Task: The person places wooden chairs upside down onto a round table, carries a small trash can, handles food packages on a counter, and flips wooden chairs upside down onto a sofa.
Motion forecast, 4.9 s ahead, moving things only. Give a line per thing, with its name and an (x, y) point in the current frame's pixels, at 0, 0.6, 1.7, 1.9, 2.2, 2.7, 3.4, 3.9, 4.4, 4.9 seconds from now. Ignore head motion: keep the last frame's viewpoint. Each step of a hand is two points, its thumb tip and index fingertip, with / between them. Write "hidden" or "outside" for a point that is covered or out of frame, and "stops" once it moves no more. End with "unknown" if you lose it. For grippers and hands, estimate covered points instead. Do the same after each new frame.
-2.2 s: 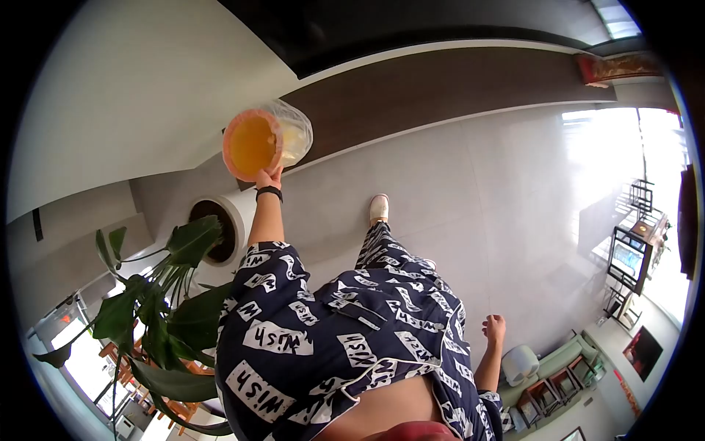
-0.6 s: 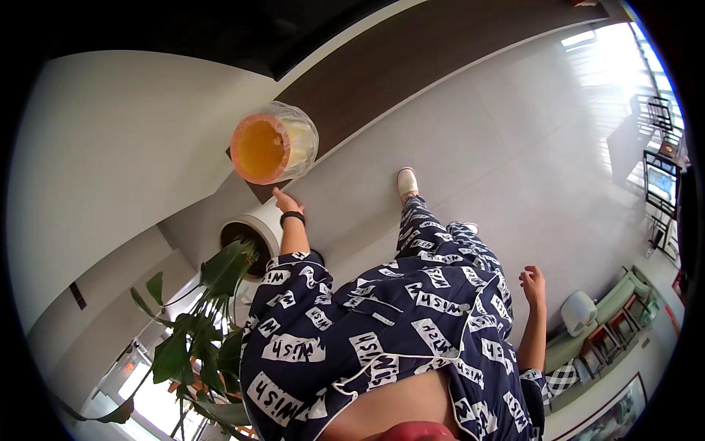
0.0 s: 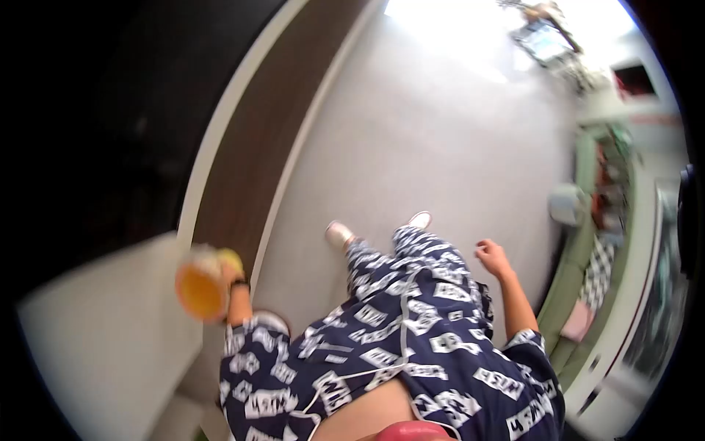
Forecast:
left hand: (241, 265)/(235, 261) (347, 195)/(343, 194) (479, 58)/(472, 59) (516, 25)/(512, 25) (549, 24)/(547, 24) (491, 2)/(489, 6) outside outside outside outside
right hand: (478, 252)/(479, 246) (482, 243)/(480, 245) (560, 184)/(558, 188) (564, 173)/(561, 176) (562, 118)/(560, 123) (561, 27)/(560, 28) (556, 35)/(556, 37) outside outside outside

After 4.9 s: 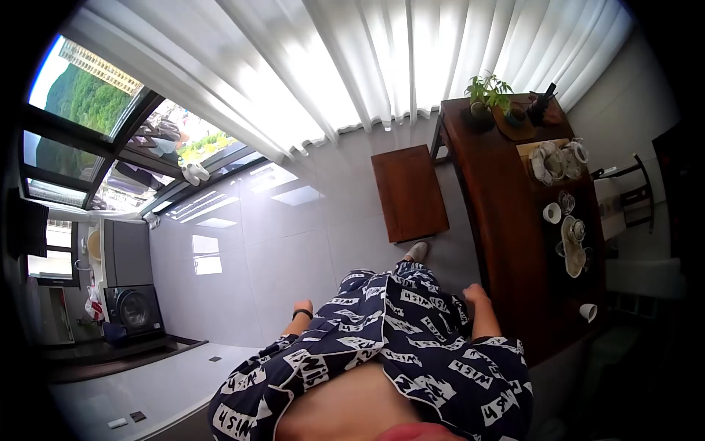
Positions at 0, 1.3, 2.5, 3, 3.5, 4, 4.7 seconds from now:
dark wooden stool: (410, 194) (412, 199) (368, 321) (359, 380) (400, 425) outside outside
left hand: (307, 303)/(306, 304) (400, 138)/(396, 146) (379, 249)/(381, 251) (367, 322)/(366, 325) (450, 376)/(443, 379) (498, 435)/(499, 434) outside
right hand: (464, 294)/(466, 293) (447, 218)/(436, 225) (323, 400)/(326, 382) (275, 416)/(279, 410) outside outside outside

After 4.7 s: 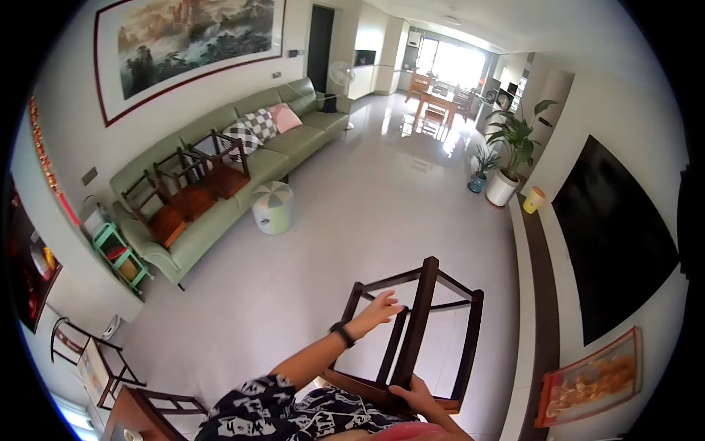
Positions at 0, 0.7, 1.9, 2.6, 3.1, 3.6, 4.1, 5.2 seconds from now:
dark wooden stool: (405, 347) (379, 214) (355, 143) (282, 138) (261, 150) (244, 155) (238, 156) (236, 164)
left hand: (397, 310)/(396, 302) (391, 164)/(391, 167) (350, 114)/(350, 113) (278, 115)/(277, 114) (264, 134)/(263, 132) (248, 140)/(248, 139) (239, 143)/(234, 143) (286, 175)/(288, 177)
right hand: (392, 388)/(397, 378) (414, 149)/(416, 150) (366, 97)/(372, 102) (281, 98)/(289, 102) (265, 115)/(272, 118) (253, 118)/(258, 123) (241, 122)/(247, 126) (247, 133)/(250, 137)

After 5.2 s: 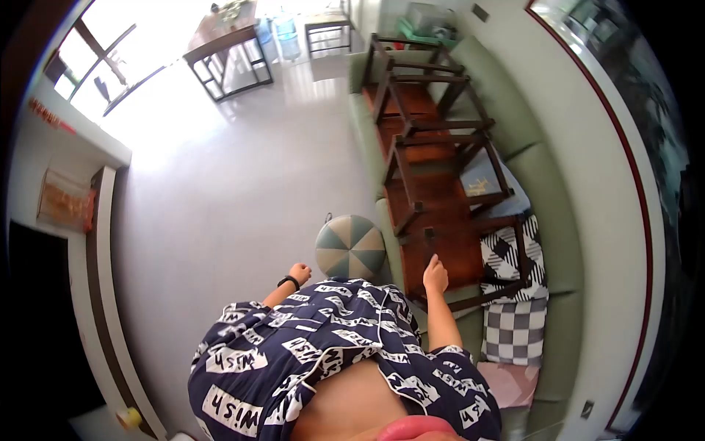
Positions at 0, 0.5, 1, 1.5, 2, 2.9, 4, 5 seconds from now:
left hand: (309, 269)/(310, 272) (340, 292)/(341, 289) (338, 291)/(357, 281) (246, 306)/(243, 297) (199, 350)/(201, 354) (193, 248)/(197, 254) (176, 125)/(173, 129) (233, 42)/(233, 46)
right hand: (436, 257)/(435, 265) (461, 294)/(457, 294) (380, 284)/(380, 276) (254, 272)/(244, 285) (341, 251)/(337, 256) (233, 126)/(233, 129) (258, 79)/(262, 82) (293, 35)/(293, 37)

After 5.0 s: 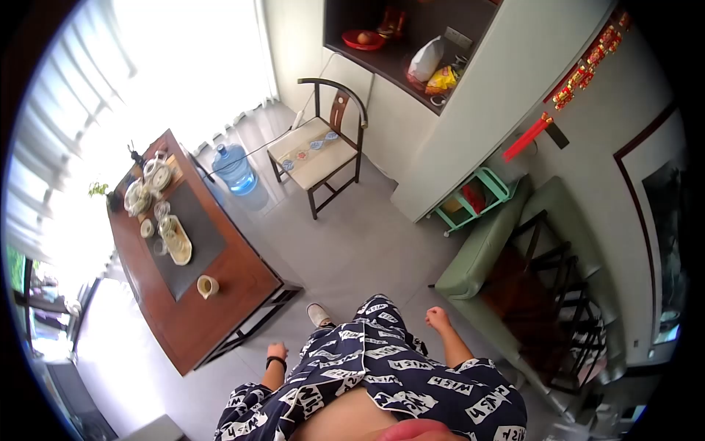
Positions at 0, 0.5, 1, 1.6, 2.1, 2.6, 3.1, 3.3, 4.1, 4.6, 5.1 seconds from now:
white food pouch: (425, 60) (425, 60) (425, 60) (429, 55) (443, 68) (441, 62) (413, 47) (407, 44) (379, 36) (379, 36) (395, 35)
red translucent snack tray: (424, 79) (424, 79) (424, 79) (424, 79) (424, 79) (424, 79) (424, 79) (424, 79) (401, 69) stops
left hand: (283, 344)/(286, 347) (305, 265)/(304, 268) (315, 220)/(317, 226) (308, 154)/(310, 160) (312, 153)/(312, 158) (313, 141)/(314, 145) (308, 136)/(308, 142) (305, 141)/(306, 147) (319, 136)/(319, 143) (338, 64)/(338, 67) (391, 32)/(393, 29)
right hand: (427, 314)/(425, 315) (437, 263)/(438, 267) (423, 99)/(424, 97) (426, 48)/(440, 49) (443, 68)/(445, 71) (440, 63)/(441, 66) (400, 52)/(410, 41) (394, 50)/(404, 39) (379, 60)/(381, 50) (378, 66)/(380, 54) (384, 69)/(385, 55)

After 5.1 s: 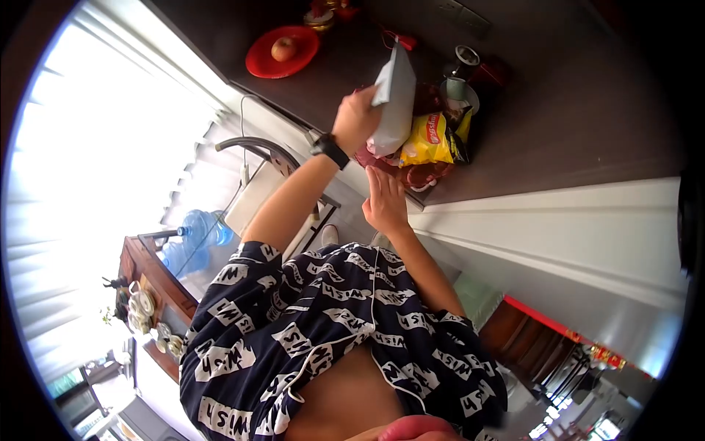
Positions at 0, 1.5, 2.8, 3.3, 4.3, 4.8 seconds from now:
white food pouch: (392, 101) (438, 111) (438, 111) (438, 111) hidden hidden
red translucent snack tray: (408, 149) (430, 148) (396, 126) (396, 126) hidden hidden
yellow chip bag: (432, 140) (457, 160) (420, 139) (420, 139) hidden hidden
left hand: (384, 105)/(388, 90) (389, 152)/(393, 148) (355, 216)/(359, 204) (261, 302)/(261, 300) (334, 366)/(335, 363) (337, 380)/(340, 378)
right hand: (372, 197)/(373, 168) (425, 178)/(437, 177) (366, 196)/(352, 194) (468, 276)/(439, 282) outside outside

